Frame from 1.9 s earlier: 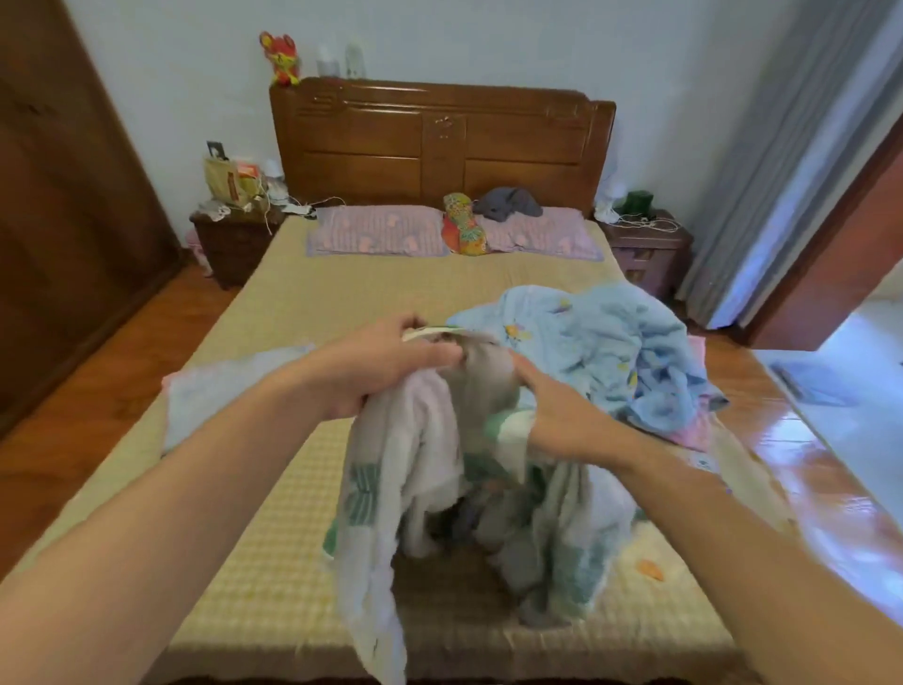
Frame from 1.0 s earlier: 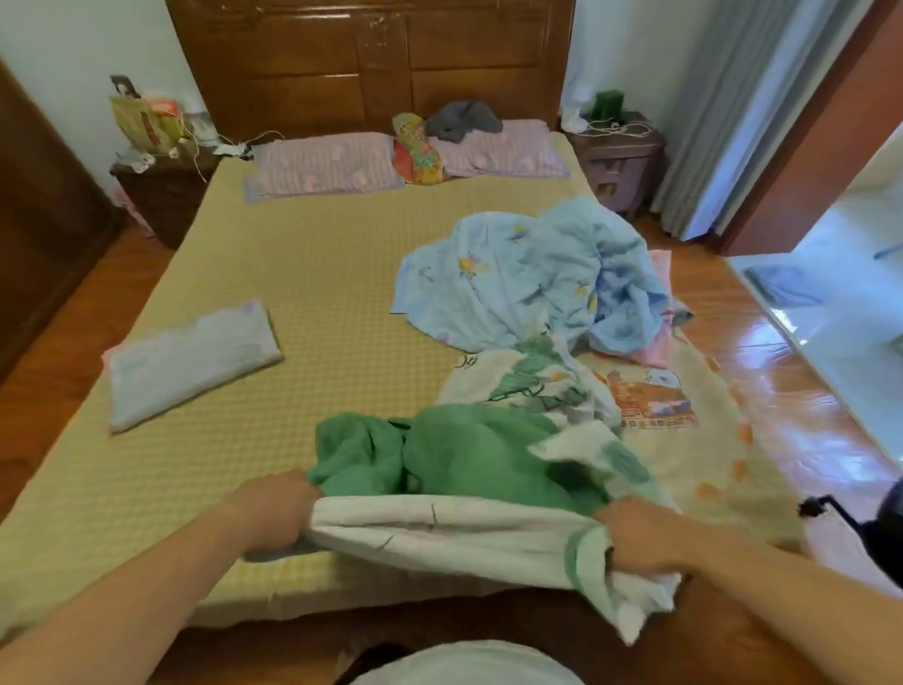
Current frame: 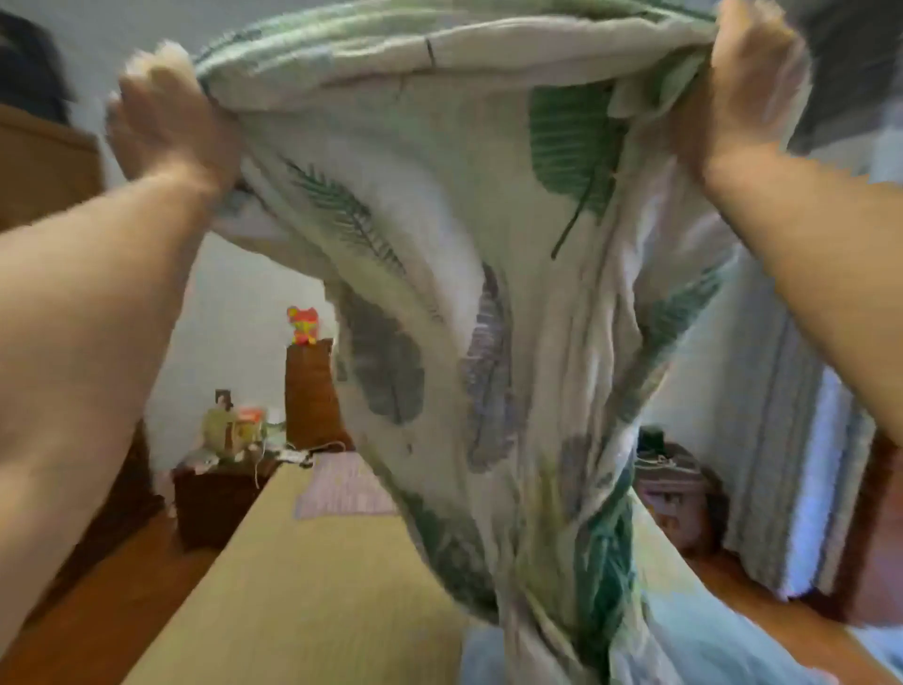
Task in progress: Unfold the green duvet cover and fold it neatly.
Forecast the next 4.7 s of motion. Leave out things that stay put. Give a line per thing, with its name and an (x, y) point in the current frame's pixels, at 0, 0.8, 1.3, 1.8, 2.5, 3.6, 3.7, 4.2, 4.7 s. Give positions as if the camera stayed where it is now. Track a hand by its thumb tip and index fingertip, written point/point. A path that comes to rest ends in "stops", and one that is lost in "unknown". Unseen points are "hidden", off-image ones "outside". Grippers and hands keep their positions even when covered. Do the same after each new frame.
green and white leaf-print duvet cover: (487, 282) outside outside outside (275, 406) outside outside outside (321, 633)
left hand: (205, 147)/(181, 161) outside outside outside outside outside outside unknown
right hand: (694, 78)/(696, 71) outside outside outside (640, 354)/(633, 345) outside outside unknown

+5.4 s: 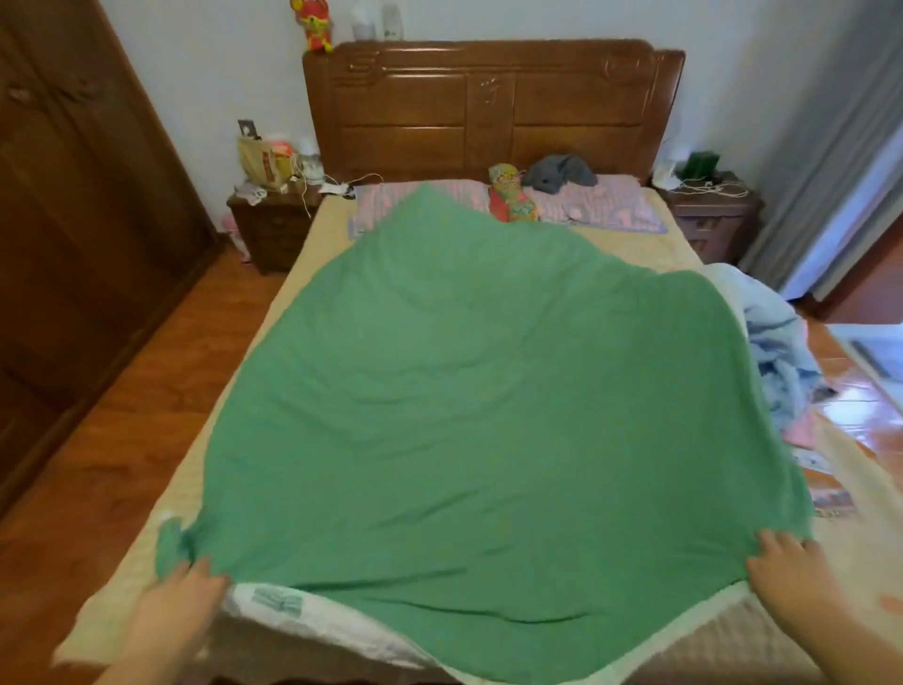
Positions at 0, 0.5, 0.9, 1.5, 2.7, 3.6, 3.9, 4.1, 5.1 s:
green and white leaf-print duvet cover: (487, 431) (473, 422) (411, 417) (391, 467) (603, 432) (573, 442) (596, 441) (606, 431) (463, 436)
left hand: (213, 600)/(234, 576) (270, 657)/(277, 626) (113, 641)/(134, 583) (241, 595)/(227, 578) (584, 627)/(598, 610) (548, 609)/(567, 579) (549, 622)/(562, 586) (518, 611)/(527, 571) (388, 587)/(398, 560)
right hand: (750, 564)/(740, 547) (315, 658)/(336, 581) (351, 574)/(333, 554) (255, 594)/(239, 528) (752, 598)/(752, 608) (738, 585)/(755, 588) (745, 551)/(745, 550) (678, 535)/(668, 514) (553, 532)/(550, 518)

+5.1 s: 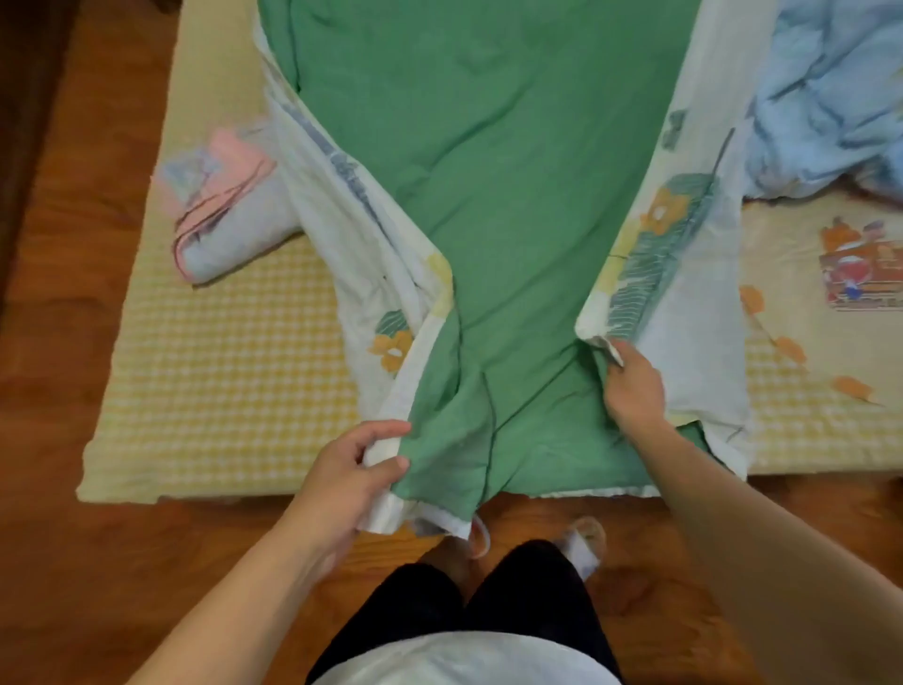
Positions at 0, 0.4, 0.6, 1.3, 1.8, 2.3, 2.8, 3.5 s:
green and white leaf-print duvet cover: (494, 240) (591, 179) (652, 208) (276, 89) (234, 57) (218, 51) outside outside
left hand: (406, 464)/(415, 430) (587, 447)/(538, 367) (736, 466)/(751, 429) (484, 349)/(527, 347) (478, 326)/(492, 367) (476, 293)/(483, 322) unknown
right hand: (616, 361)/(611, 342) outside outside (485, 385)/(459, 283) (490, 417)/(475, 302) (529, 360)/(496, 303) unknown

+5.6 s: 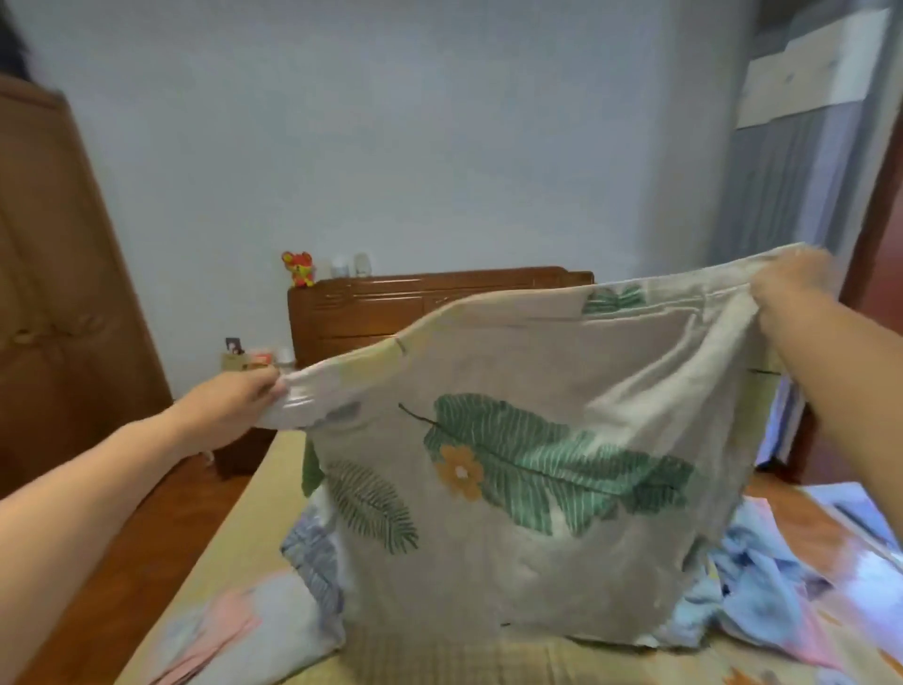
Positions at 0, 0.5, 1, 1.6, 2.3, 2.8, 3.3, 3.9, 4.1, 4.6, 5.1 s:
green and white leaf-print duvet cover: (522, 459) (508, 491) outside (551, 494) (540, 630) outside (430, 678) (401, 632) (381, 678) outside outside
left hand: (287, 376)/(268, 399) (290, 394)/(281, 423) outside (323, 332)/(313, 360) outside outside outside outside outside outside outside

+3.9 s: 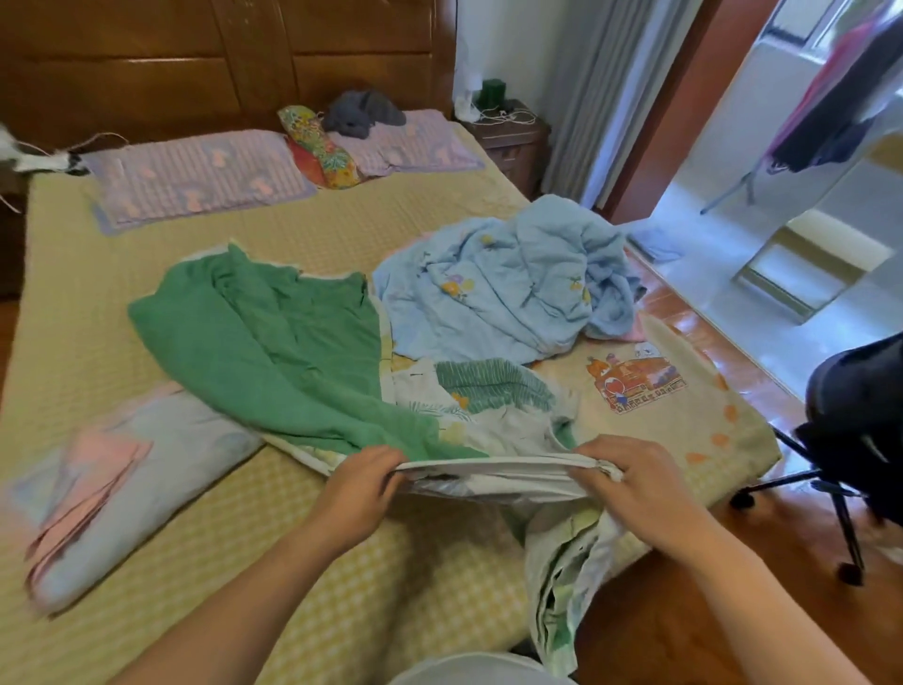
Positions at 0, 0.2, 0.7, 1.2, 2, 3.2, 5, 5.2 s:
green and white leaf-print duvet cover: (395, 410) (376, 453) (363, 497) (374, 468) (362, 461) (361, 437) hidden (506, 553)
left hand: (405, 471)/(406, 477) (349, 578)/(329, 578) outside (495, 559)/(508, 562) (297, 502)/(311, 506) (305, 539)/(305, 544) unknown
right hand: (572, 461)/(561, 463) (521, 505)/(513, 506) (562, 535)/(564, 532) (550, 581)/(538, 576) (606, 471)/(590, 462) (589, 311)/(582, 319) unknown

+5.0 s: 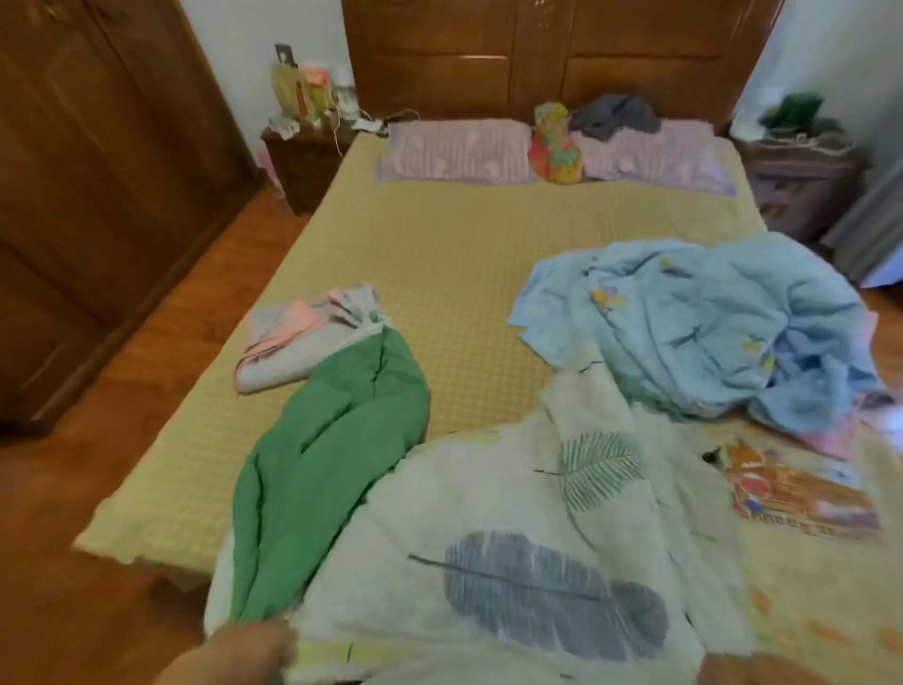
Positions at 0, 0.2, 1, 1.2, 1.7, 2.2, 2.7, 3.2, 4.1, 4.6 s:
green and white leaf-print duvet cover: hidden (475, 525) (496, 121) (493, 326) (485, 437) (424, 401) (381, 384) (372, 419) (322, 418) (280, 379)

